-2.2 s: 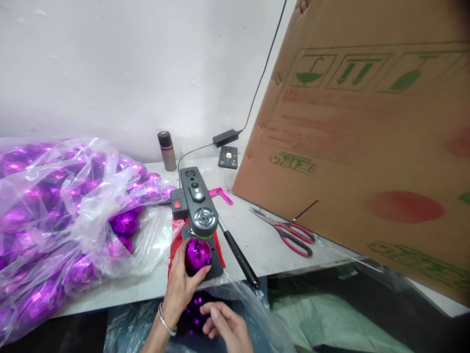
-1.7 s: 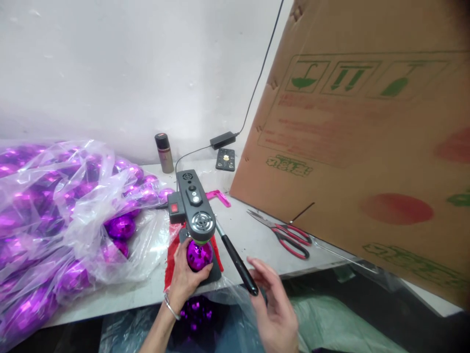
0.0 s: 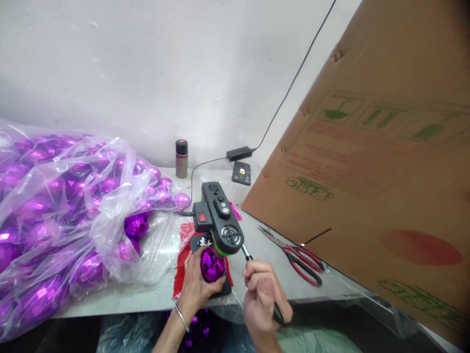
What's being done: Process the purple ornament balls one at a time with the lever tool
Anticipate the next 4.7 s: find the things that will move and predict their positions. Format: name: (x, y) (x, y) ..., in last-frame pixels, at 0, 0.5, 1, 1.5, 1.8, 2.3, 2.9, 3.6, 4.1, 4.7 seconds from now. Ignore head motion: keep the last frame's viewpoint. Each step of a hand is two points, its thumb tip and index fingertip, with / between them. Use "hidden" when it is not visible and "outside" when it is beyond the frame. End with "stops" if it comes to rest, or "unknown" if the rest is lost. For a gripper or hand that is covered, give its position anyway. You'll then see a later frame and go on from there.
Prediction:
black lever handle of the press: (265, 291) (262, 287) (273, 276) (267, 283) (267, 286) (274, 276) (274, 284) (275, 280) (278, 280) (269, 289)
purple faceted ornament ball: (136, 225) (136, 225) (136, 225) (138, 222) (144, 220) (191, 262) (209, 267) (201, 259) (214, 267) (214, 267)
left hand: (219, 276)/(207, 248) (218, 273)/(205, 246) (216, 275)/(202, 248) (151, 235)/(150, 223) (153, 225)/(147, 210) (193, 260)/(186, 245) (211, 277)/(200, 249) (204, 265)/(190, 242) (219, 275)/(204, 249) (222, 279)/(208, 249)
right hand: (260, 276)/(245, 294) (256, 278)/(241, 293) (265, 254)/(253, 284) (260, 262)/(249, 289) (260, 264)/(249, 289) (266, 251)/(255, 284) (262, 260)/(250, 284) (265, 257)/(253, 283) (265, 256)/(252, 279) (262, 274)/(246, 296)

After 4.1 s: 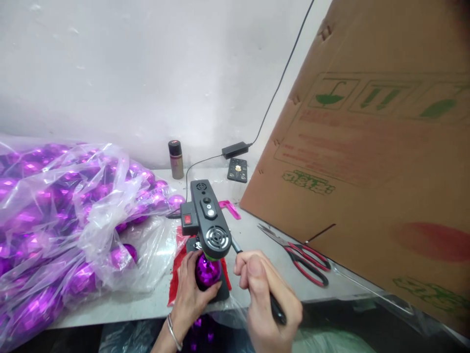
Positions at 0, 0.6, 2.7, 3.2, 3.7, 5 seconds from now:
purple faceted ornament ball: hidden hidden hidden (145, 215) (183, 259) (201, 267)
left hand: (217, 278)/(201, 252) (220, 282)/(205, 251) (155, 230)/(153, 221) (153, 211)/(142, 208) (180, 255)/(177, 247) (206, 273)/(192, 248)
right hand: (251, 261)/(237, 287) (251, 280)/(236, 304) unknown

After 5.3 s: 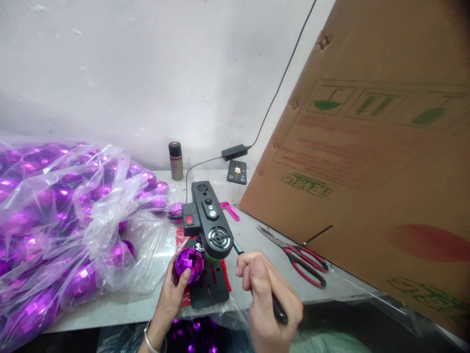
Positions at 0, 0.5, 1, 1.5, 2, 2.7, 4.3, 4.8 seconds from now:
black lever handle of the press: (264, 289) (264, 289) (262, 292) (259, 299) (258, 300) (257, 297) (256, 281) hidden
purple faceted ornament ball: (189, 266) (203, 272) (208, 272) (209, 273) (208, 272) (210, 271) (209, 304) hidden
left hand: (187, 264)/(181, 250) (208, 281)/(196, 253) (217, 282)/(203, 253) (218, 282)/(204, 252) (217, 281)/(204, 253) (218, 282)/(204, 252) (208, 303)/(200, 279) (171, 214)/(170, 211)
right hand: (254, 261)/(243, 297) (253, 260)/(244, 294) (253, 269)/(242, 300) (255, 278)/(240, 306) (255, 280)/(239, 305) (252, 283)/(238, 307) (254, 263)/(244, 301) unknown

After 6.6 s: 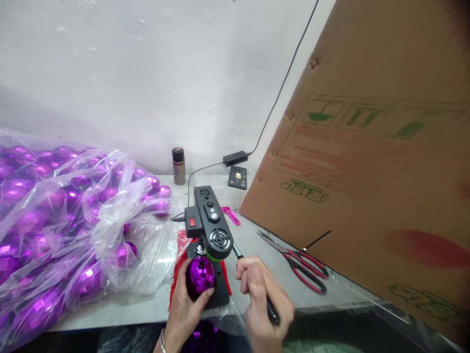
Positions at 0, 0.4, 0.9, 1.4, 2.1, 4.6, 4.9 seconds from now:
purple faceted ornament ball: (162, 206) (162, 206) (162, 206) (162, 206) (162, 206) (162, 208) (159, 244)
left hand: (206, 284)/(190, 260) (210, 282)/(196, 256) (216, 284)/(203, 257) (217, 283)/(202, 257) (217, 284)/(201, 257) (168, 209)/(162, 206) (146, 234)/(163, 237)
right hand: (252, 266)/(242, 299) (252, 266)/(240, 298) (252, 276)/(240, 303) (256, 279)/(237, 304) (255, 280)/(237, 305) unknown

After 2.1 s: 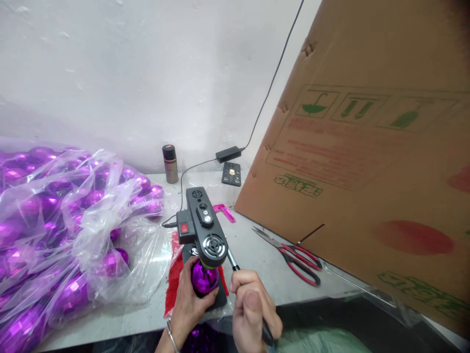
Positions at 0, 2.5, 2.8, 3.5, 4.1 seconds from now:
black lever handle of the press: (253, 306) hidden (257, 294) stops
purple faceted ornament ball: (154, 208) (153, 210) (151, 249) (199, 277) (184, 269)
left hand: (213, 285)/(197, 258) (160, 210)/(153, 208) (136, 240)/(156, 240) (205, 289)/(192, 259) (182, 266)/(182, 253)

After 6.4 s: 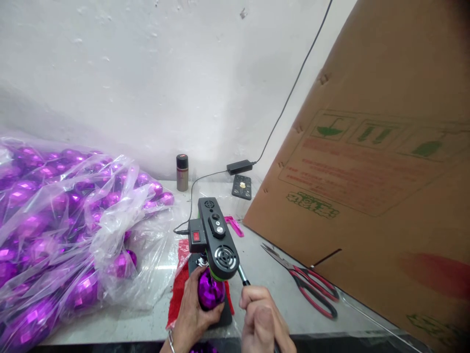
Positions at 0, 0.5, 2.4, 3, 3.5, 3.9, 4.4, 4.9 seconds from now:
black lever handle of the press: (262, 321) (262, 321) hidden hidden hidden (265, 315) (266, 306) (267, 310)
purple faceted ornament ball: hidden hidden hidden hidden (162, 230) (165, 233) (181, 276) (206, 291)

